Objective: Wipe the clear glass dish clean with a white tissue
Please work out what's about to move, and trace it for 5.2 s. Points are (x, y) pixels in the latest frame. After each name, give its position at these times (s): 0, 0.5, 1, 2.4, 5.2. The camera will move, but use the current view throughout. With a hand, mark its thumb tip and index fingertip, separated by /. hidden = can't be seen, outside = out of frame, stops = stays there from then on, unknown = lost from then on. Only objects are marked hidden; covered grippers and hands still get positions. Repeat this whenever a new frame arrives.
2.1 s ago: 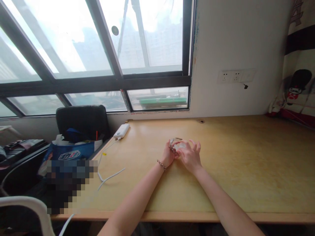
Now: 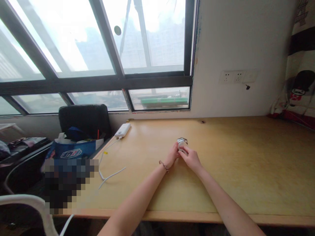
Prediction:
clear glass dish: (182, 144) (186, 141) (185, 140) (184, 153) (184, 146)
white tissue: (182, 146) (187, 146) (186, 146) (183, 154) (183, 148)
left hand: (178, 143)/(183, 144) (180, 144)/(181, 141) (183, 148)/(187, 146) (178, 144)/(179, 146) (179, 144)/(183, 144)
right hand: (180, 151)/(179, 147) (192, 143)/(189, 140) (193, 143)/(185, 141) (190, 145)/(185, 149) (191, 143)/(187, 147)

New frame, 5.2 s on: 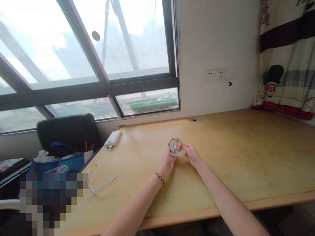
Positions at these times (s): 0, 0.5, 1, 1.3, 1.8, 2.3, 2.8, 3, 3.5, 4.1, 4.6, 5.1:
clear glass dish: (176, 147) (179, 147) (181, 156) (181, 151) (180, 144) (182, 144) (180, 147) (181, 148) (183, 142) (180, 150) (182, 153) (185, 144)
white tissue: (175, 149) (178, 147) (177, 154) (177, 148) (176, 148) (176, 143) (171, 144) (172, 143) (176, 145) (174, 147) (174, 143) (180, 142)
left hand: (171, 146)/(175, 145) (173, 148)/(177, 145) (177, 151)/(180, 146) (175, 148)/(179, 145) (177, 150)/(176, 143) (179, 158)/(185, 146) (174, 153)/(178, 142) (178, 155)/(183, 145) (179, 155)/(184, 145) (171, 147)/(175, 142) (179, 154)/(183, 146) (185, 160)/(191, 154)

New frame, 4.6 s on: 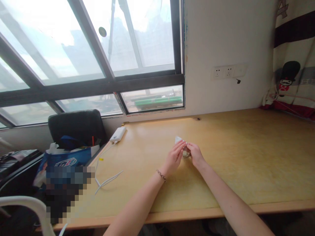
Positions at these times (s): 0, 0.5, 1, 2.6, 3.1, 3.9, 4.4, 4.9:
clear glass dish: (186, 151) (189, 143) (190, 142) (191, 149) (193, 147) (190, 151) (190, 148) (187, 152)
white tissue: (179, 141) (185, 140) (182, 141) (182, 154) (187, 157) (183, 155) (183, 144) (179, 143)
left hand: (183, 152)/(188, 145) (190, 159)/(196, 152) (187, 160)/(191, 150) (181, 149)/(185, 143) (183, 148)/(188, 151) (183, 148)/(187, 150) (190, 158)/(193, 152) (185, 153)/(186, 142)
right hand: (185, 144)/(185, 147) (193, 142)/(193, 141) (189, 147)/(191, 144) (200, 138)/(200, 146) (203, 138)/(202, 145) (198, 140)/(196, 144) (194, 142)/(190, 143) (190, 141)/(186, 145)

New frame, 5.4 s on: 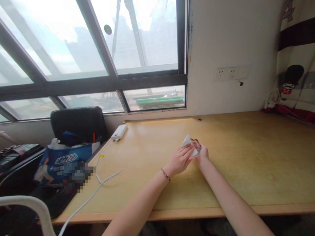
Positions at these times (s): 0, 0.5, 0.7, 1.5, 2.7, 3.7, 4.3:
clear glass dish: (194, 146) (189, 149) (190, 149) (184, 145) (219, 128) (223, 130) (223, 130)
white tissue: (189, 145) (181, 146) (182, 149) (181, 152) (181, 148) (180, 148) (186, 146)
left hand: (193, 160)/(196, 149) (182, 147)/(187, 143) (182, 145)/(188, 145) (178, 144)/(183, 144) (180, 145)/(181, 144) stops
right hand: (199, 142)/(195, 143) (195, 142)/(191, 143) (196, 142)/(193, 141) (194, 139)/(189, 136) (220, 132)/(221, 131) (185, 147)/(185, 146) (199, 138)/(195, 143)

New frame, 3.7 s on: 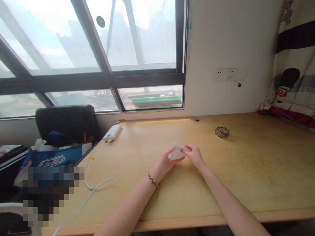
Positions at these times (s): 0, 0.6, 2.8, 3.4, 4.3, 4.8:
white tissue: (176, 151) (183, 149) (186, 148) (183, 150) (182, 153) (182, 153)
right hand: (181, 150)/(182, 149) (197, 141)/(192, 146) (191, 147)/(192, 142) (190, 148)/(192, 143) (192, 145)/(189, 144) (190, 146)/(187, 148)

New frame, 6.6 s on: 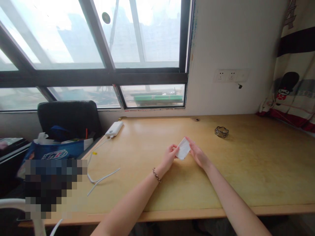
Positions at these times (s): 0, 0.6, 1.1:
right hand: (190, 144)/(186, 138) (194, 142)/(190, 142) (196, 141)/(193, 139)

